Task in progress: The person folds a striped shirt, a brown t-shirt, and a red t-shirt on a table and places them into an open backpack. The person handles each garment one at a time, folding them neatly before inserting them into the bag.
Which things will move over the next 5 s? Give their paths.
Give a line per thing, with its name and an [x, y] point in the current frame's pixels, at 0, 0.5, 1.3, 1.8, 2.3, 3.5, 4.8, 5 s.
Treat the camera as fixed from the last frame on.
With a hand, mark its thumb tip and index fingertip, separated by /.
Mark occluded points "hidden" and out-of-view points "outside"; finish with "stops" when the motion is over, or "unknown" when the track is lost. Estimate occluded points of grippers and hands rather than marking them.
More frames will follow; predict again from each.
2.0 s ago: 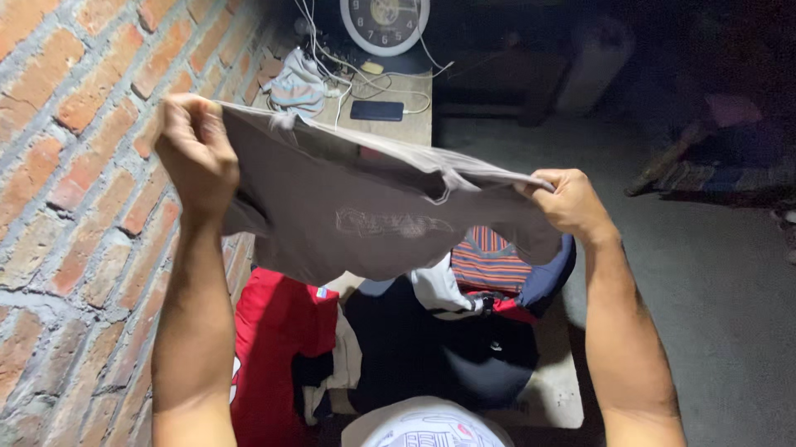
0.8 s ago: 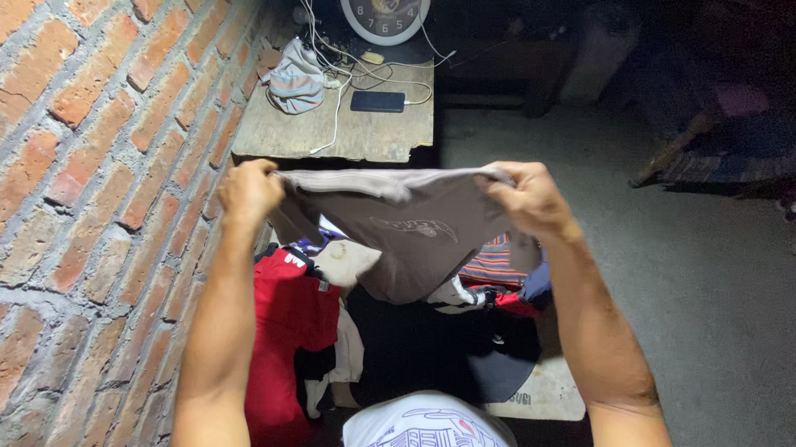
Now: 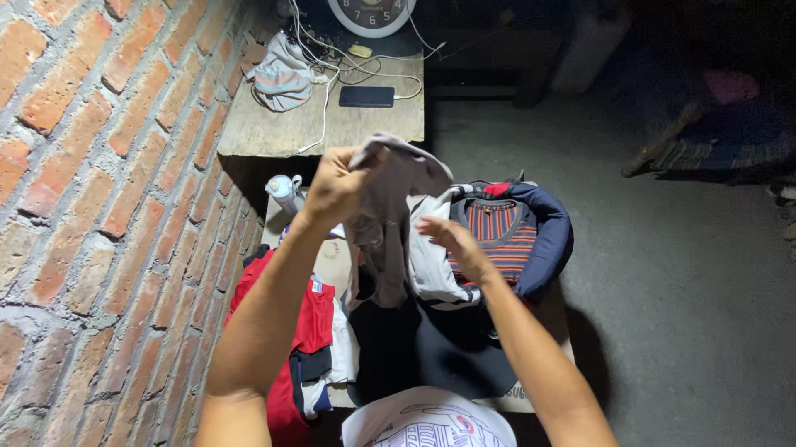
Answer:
brown t-shirt: [383, 217] [354, 192] [371, 183] [501, 155] [562, 155] [489, 237] [482, 244] [480, 247]
left hand: [377, 165]/[386, 171] [315, 128]/[296, 160] [108, 105]/[122, 109] [297, 21]/[304, 34] [312, 167]/[311, 187] [371, 230]/[369, 240] [387, 281]/[392, 285] [376, 279]/[382, 281]
right hand: [452, 220]/[422, 216] [395, 267]/[391, 246] [623, 131]/[616, 138] [748, 65]/[748, 71] outside [630, 239]/[630, 239] [590, 275]/[581, 272] [600, 277]/[583, 274]

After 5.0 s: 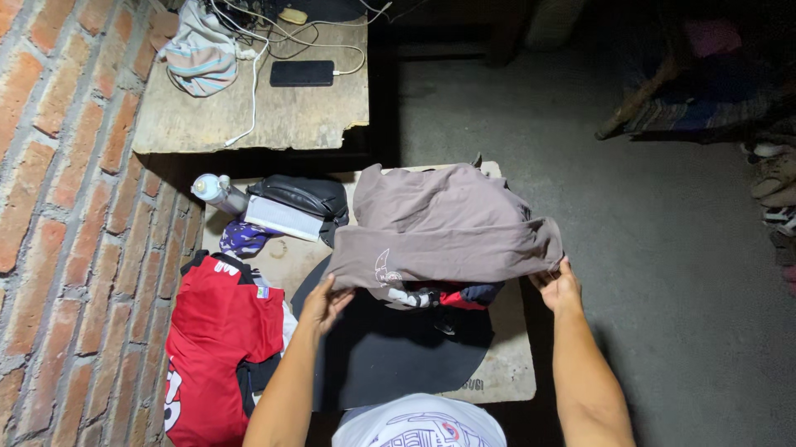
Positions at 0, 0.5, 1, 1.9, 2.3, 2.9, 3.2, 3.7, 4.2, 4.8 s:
brown t-shirt: [442, 230] [432, 227] [428, 230] [435, 239] [424, 236] [433, 241] [433, 242] [433, 242] [425, 234] [422, 233]
left hand: [333, 275]/[342, 275] [315, 280]/[326, 280] [309, 279]/[318, 278] [331, 309]/[332, 309] [324, 301]/[331, 305] [340, 250]/[342, 253] [357, 226]/[361, 230] [358, 197]/[367, 202] [342, 169]/[346, 169] [315, 166]/[317, 164]
right hand: [566, 251]/[550, 248] [530, 254]/[530, 255] [536, 252]/[535, 247] [555, 246]/[557, 253] [497, 191]/[508, 181] [404, 189]/[418, 174] [409, 186]/[413, 177] [411, 191]/[408, 178] [418, 195]/[416, 178] [485, 199]/[486, 181]

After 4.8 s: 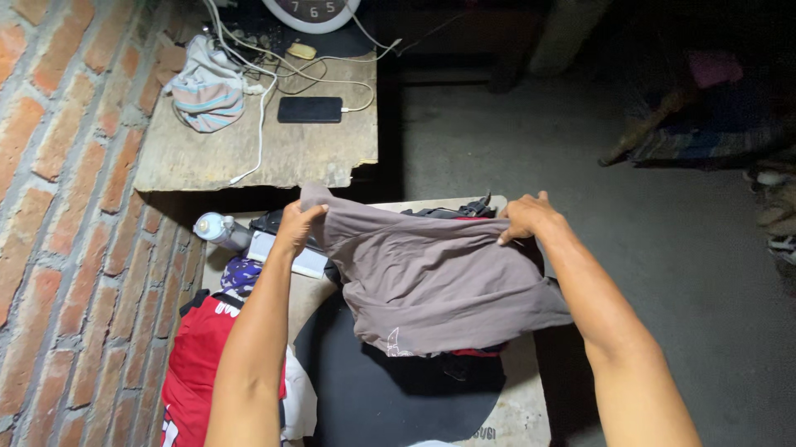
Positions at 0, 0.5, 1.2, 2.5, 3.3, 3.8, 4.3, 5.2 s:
brown t-shirt: [435, 279] [443, 279] [451, 297] [449, 292] [415, 305] [417, 298] [445, 293] [414, 321]
left hand: [324, 208]/[327, 204] [306, 207]/[310, 200] [299, 346]/[301, 336] [337, 321]/[345, 313] [329, 326]/[335, 317] [325, 327]/[333, 318] [347, 331]/[352, 312] [349, 302]/[374, 305]
right hand: [501, 245]/[502, 225] [536, 226]/[533, 215] [572, 279]/[576, 273] [553, 272]/[546, 274] [440, 308]/[439, 284] [481, 303]/[504, 284] [532, 284]/[530, 259] [432, 329]/[436, 280]

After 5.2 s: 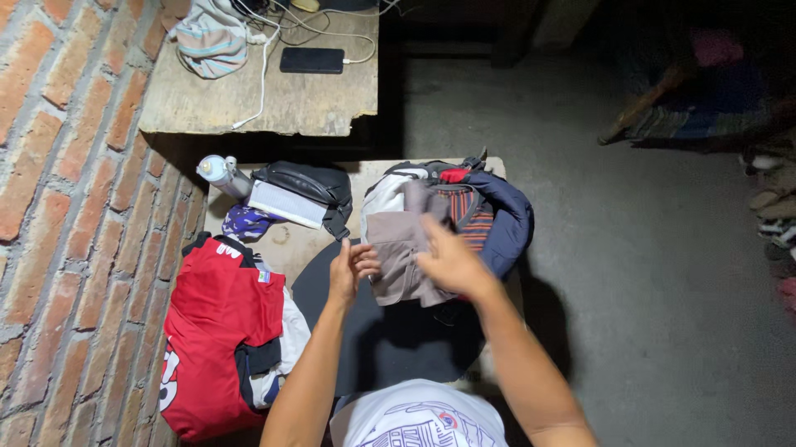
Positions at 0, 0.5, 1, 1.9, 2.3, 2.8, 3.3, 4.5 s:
brown t-shirt: [404, 252] [397, 253] [394, 254] [353, 293] [374, 294] [405, 290] [415, 292] [412, 292]
left hand: [343, 243]/[367, 248] [359, 242]/[360, 248] [357, 258]/[362, 265] [305, 271]/[341, 250] [320, 271]/[367, 252] [365, 273]/[372, 265] [364, 268]/[382, 261] [349, 261]/[381, 258]
right hand: [421, 257]/[427, 216] [431, 256]/[443, 243] [413, 267]/[409, 251] [424, 282]/[414, 267] [421, 292]/[401, 286] [443, 288]/[436, 273] [455, 274]/[446, 271] [446, 276]/[441, 266]

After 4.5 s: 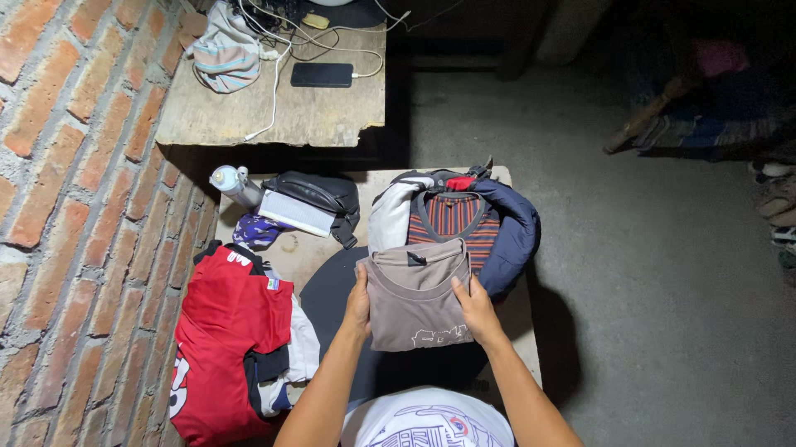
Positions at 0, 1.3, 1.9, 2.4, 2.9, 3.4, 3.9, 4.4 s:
brown t-shirt: [419, 294] [455, 225] stops
left hand: [358, 264]/[389, 261] [414, 254]/[407, 242] [403, 249]/[399, 243] [410, 238]/[395, 224] [396, 209]/[386, 210] [393, 200]/[384, 205] [409, 184]/[401, 190] [418, 211]/[407, 214]
right hand: [453, 279]/[448, 270] [486, 231]/[495, 213] [488, 225]/[510, 205] [424, 242]/[443, 205] [423, 246]/[438, 208] [418, 240]/[431, 199] [414, 238]/[423, 198] [423, 240]/[425, 212]

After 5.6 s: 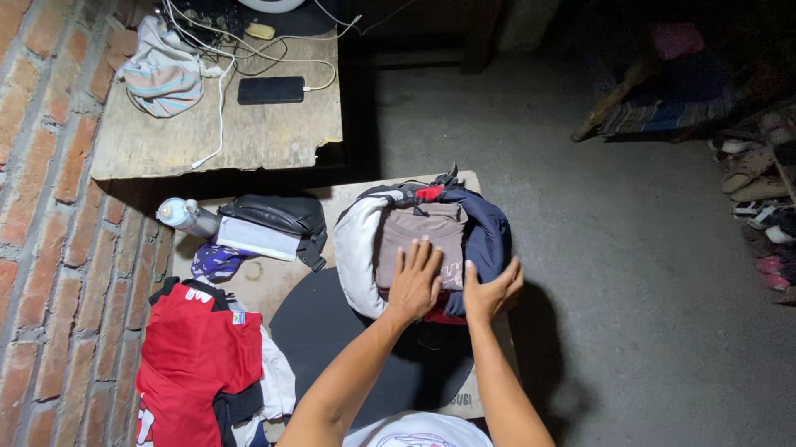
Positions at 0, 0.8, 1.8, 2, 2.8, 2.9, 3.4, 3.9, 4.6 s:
left hand: [439, 279]/[436, 247] [455, 271]/[458, 255] [460, 253]/[468, 220] [457, 250]/[467, 217] [432, 322]/[425, 286] [420, 331]/[418, 302] [321, 376]/[314, 360] [253, 374]/[241, 355] [230, 353]/[225, 351]
right hand: [467, 269]/[506, 258] [482, 234]/[515, 219] [485, 221]/[488, 214] [484, 227]/[496, 211] [401, 264]/[418, 228] [401, 263]/[418, 227] [408, 272]/[419, 241] [414, 281]/[418, 257] [327, 327]/[327, 304]

